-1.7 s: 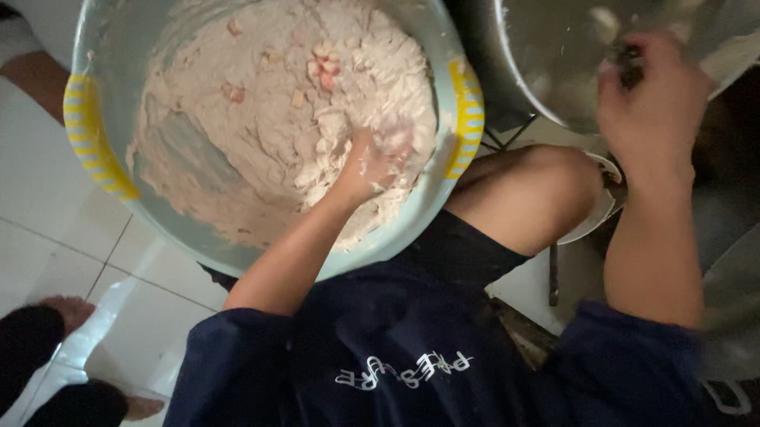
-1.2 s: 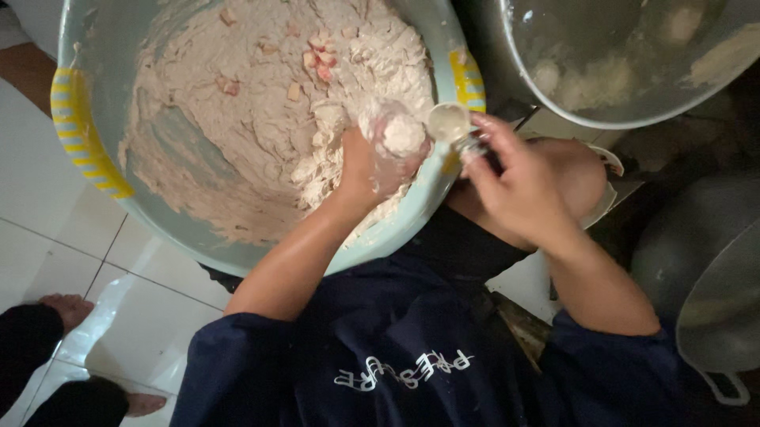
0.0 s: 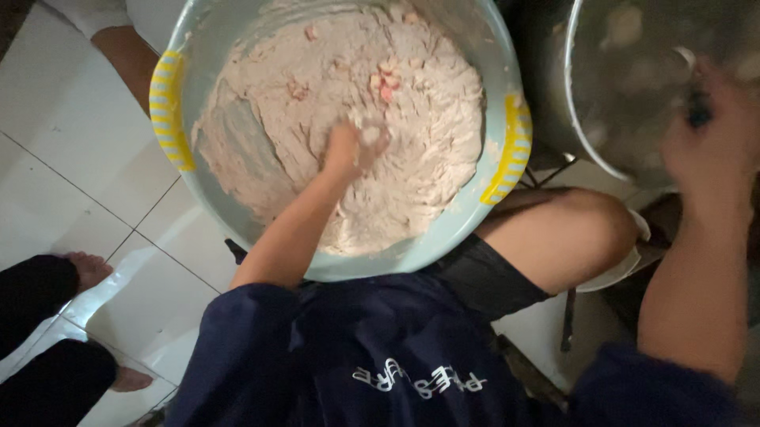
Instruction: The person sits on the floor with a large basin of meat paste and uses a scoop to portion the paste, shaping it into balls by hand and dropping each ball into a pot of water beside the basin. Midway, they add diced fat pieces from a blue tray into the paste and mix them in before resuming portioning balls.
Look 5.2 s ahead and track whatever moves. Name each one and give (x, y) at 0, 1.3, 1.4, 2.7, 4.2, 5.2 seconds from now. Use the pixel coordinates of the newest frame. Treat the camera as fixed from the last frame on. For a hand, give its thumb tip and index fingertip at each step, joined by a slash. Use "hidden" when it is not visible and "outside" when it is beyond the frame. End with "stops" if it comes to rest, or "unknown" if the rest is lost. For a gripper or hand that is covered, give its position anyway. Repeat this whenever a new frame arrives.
small scoop with dark handle: (692, 85) (657, 119) (636, 130) (542, 174) (522, 156) (596, 146)
pale meatball: hidden (426, 153) (433, 153) (540, 135) hidden hidden
left hand: (388, 138)/(377, 129) (425, 158)/(420, 144) (445, 177)/(433, 137) (409, 184)/(395, 164) (432, 169)/(430, 145) (428, 223)/(406, 206)
right hand: (680, 104)/(705, 61) (656, 148)/(671, 125) (628, 160)/(649, 143) (544, 180)/(531, 146) (516, 182)/(526, 157) (602, 152)/(588, 117)

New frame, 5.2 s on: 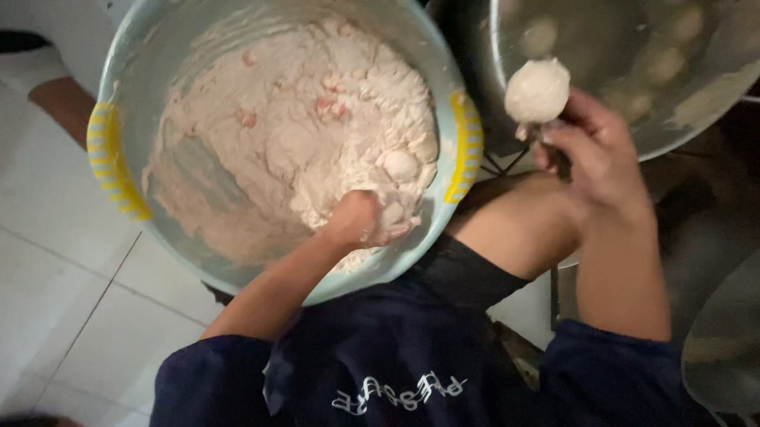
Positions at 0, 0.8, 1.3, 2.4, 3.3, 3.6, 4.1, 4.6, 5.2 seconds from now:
small scoop with dark handle: (545, 130) (586, 61) (437, 177) (562, 64) (435, 187) (439, 177) (585, 54) (574, 77) (427, 189)
pale meatball: hidden (399, 156) (409, 166) (532, 53) hidden hidden hidden hidden hidden
pale meatball: hidden hidden hidden hidden (413, 171) (421, 157) (566, 29) hidden hidden
left hand: (404, 227)/(380, 214) (412, 175)/(397, 147) (422, 180)/(406, 155) (377, 164)/(364, 158) (418, 190)/(400, 178) (374, 185)/(335, 188) (372, 177)/(348, 168) (375, 139)/(371, 148) (418, 192)/(400, 169)
right hand: (552, 135)/(533, 103) (583, 96)/(604, 74) (437, 198)/(436, 145) (564, 81)/(568, 47) (433, 199)/(419, 168) (446, 186)/(428, 157) (578, 69)/(578, 47) (571, 110)/(586, 87) (431, 202)/(416, 160)

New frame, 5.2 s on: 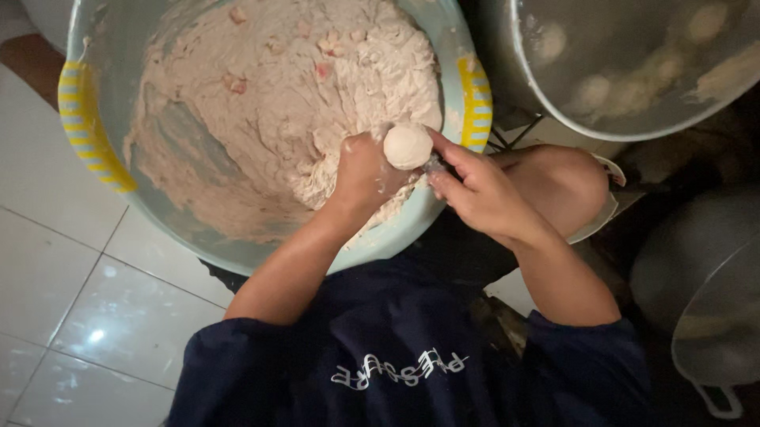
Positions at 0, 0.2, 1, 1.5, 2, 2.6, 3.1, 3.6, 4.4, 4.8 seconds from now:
small scoop with dark handle: (430, 163) (427, 160) (636, 19) (444, 137) (421, 169) (449, 130) (599, 83) (636, 27) (611, 25) (451, 130)
mass of pale pink meat paste: (289, 109) (292, 111) (315, 112) (289, 113) (292, 109) (299, 110) (317, 107) (311, 107) (313, 111) (292, 110)
pale meatball: hidden hidden hidden (376, 139) (404, 145) (404, 125) (404, 125) hidden hidden hidden
left hand: (420, 166)/(401, 140) (411, 163)/(387, 143) (343, 130)/(326, 131) (400, 159)/(378, 126) (405, 173)/(382, 161) (336, 129)/(317, 119) (262, 137)/(253, 158) (422, 171)/(400, 144) (412, 116)/(401, 74) (419, 145)/(389, 102)
right hand: (433, 177)/(418, 131) (432, 170)/(412, 138) (629, 60)/(631, 75) (451, 161)/(456, 127) (423, 176)/(407, 140) (453, 151)/(455, 110) (590, 105)/(598, 89) (628, 42)/(622, 21) (602, 64)/(630, 35) (461, 158)/(462, 110)

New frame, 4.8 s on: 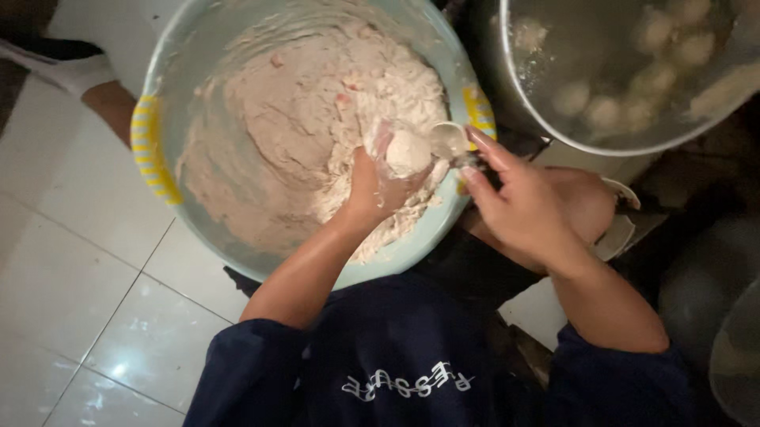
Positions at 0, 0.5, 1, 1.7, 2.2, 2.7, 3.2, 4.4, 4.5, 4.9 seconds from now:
small scoop with dark handle: (458, 148) (443, 172) (462, 141) (590, 79) (463, 151) (496, 160) (625, 49) (351, 112) (461, 109) (480, 134)
pale meatball: (407, 153) (425, 154) (437, 130) hidden hidden hidden hidden hidden hidden hidden
pale meatball: hidden hidden hidden hidden (428, 154) (486, 133) (612, 24) hidden hidden hidden
left hand: (431, 166)/(404, 129) (427, 177)/(403, 161) (397, 211)/(385, 201) (417, 149)/(420, 137) (445, 164)/(431, 126) (389, 177)/(354, 181) (399, 188)/(372, 174) (386, 153)/(386, 135) (396, 145)/(403, 137) (418, 151)/(408, 126)
right hand: (467, 173)/(467, 131) (444, 183)/(428, 147) (466, 156)/(457, 122) (588, 104)/(600, 81) (467, 175)/(470, 126) (499, 164)/(489, 138) (614, 73)/(631, 35) (400, 144)/(366, 74) (475, 157)/(474, 96) (494, 166)/(497, 118)

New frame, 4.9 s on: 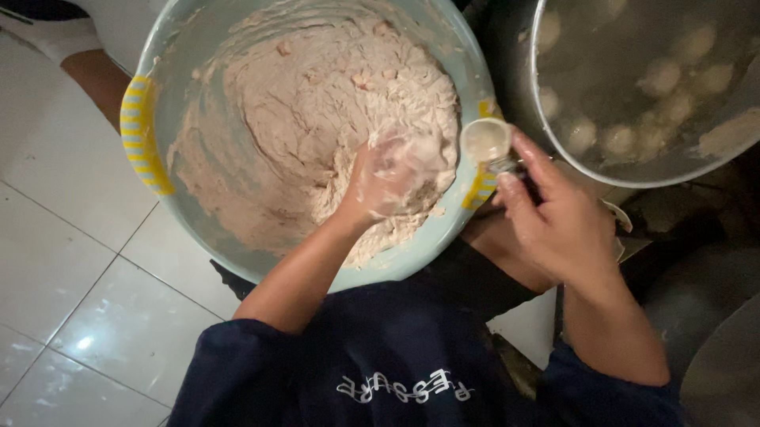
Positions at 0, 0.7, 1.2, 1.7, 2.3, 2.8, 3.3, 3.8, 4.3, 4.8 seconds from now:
small scoop with dark handle: (493, 151) (441, 182) (621, 67) (651, 100) (453, 174) (453, 189) (640, 78) (479, 156) (445, 187) (589, 130)
mass of pale pink meat paste: (323, 133) (324, 133) (332, 141) (338, 138) (326, 130) (325, 134) (330, 146) (319, 139) (321, 132) (325, 138)
pale meatball: hidden hidden hidden hidden (405, 179) (437, 169) (597, 74) hidden hidden hidden
pale meatball: hidden hidden hidden hidden hidden hidden hidden (404, 159) (427, 171) (583, 98)
left hand: (425, 160)/(416, 132) (394, 183)/(380, 170) (373, 163)/(355, 161) (353, 144)/(356, 139) (435, 187)/(412, 154) (412, 193)/(393, 184) (367, 137)/(356, 137) (418, 172)/(405, 156) (431, 191)/(407, 179) (402, 199)/(388, 186)
right hand: (504, 186)/(511, 136) (447, 190)/(429, 158) (621, 96)/(634, 56) (629, 145)/(641, 124) (463, 203)/(466, 151) (456, 197)/(441, 167) (634, 98)/(645, 74) (492, 183)/(495, 156) (443, 197)/(434, 169) (580, 134)/(578, 110)

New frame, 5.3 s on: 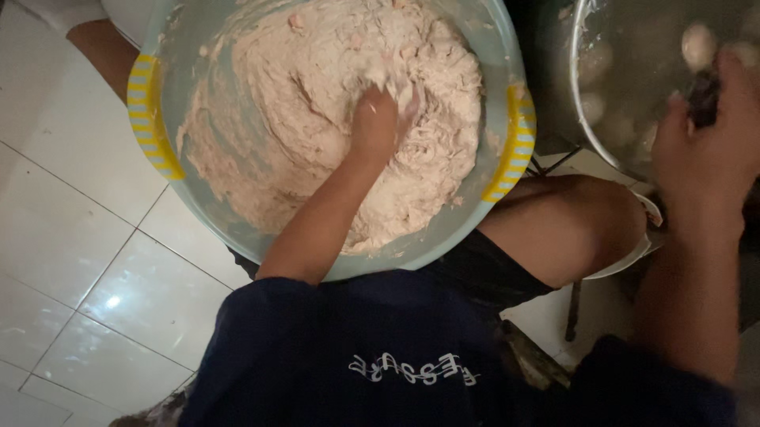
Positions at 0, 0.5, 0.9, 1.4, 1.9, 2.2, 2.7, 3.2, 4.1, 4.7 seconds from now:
small scoop with dark handle: (701, 69) (528, 146) (475, 184) (637, 118) (697, 70) (560, 133) (471, 183) (471, 176) (489, 172) (472, 173)
mass of pale pink meat paste: (342, 121) (331, 121) (334, 115) (340, 123) (335, 114) (334, 116) (337, 113) (327, 111) (317, 114) (315, 113)
pale meatball: hidden (425, 141) (452, 165) (637, 81) hidden hidden hidden hidden hidden hidden
left hand: (414, 96)/(397, 94) (446, 161)/(431, 141) (450, 177)/(439, 156) (410, 165)/(396, 151) (412, 149)/(393, 142) (431, 144)/(435, 148) (455, 184)/(441, 155) (402, 200)/(388, 184) (409, 187)/(417, 176) (407, 177)/(399, 172)
right hand: (682, 116)/(715, 74) (536, 179)/(540, 153) (475, 194)/(477, 145) (625, 130)/(634, 89) (670, 110)/(712, 79) (558, 168)/(575, 142) (472, 194)/(465, 153) (470, 187)/(466, 154) (499, 206)/(504, 161) (488, 202)/(494, 159)

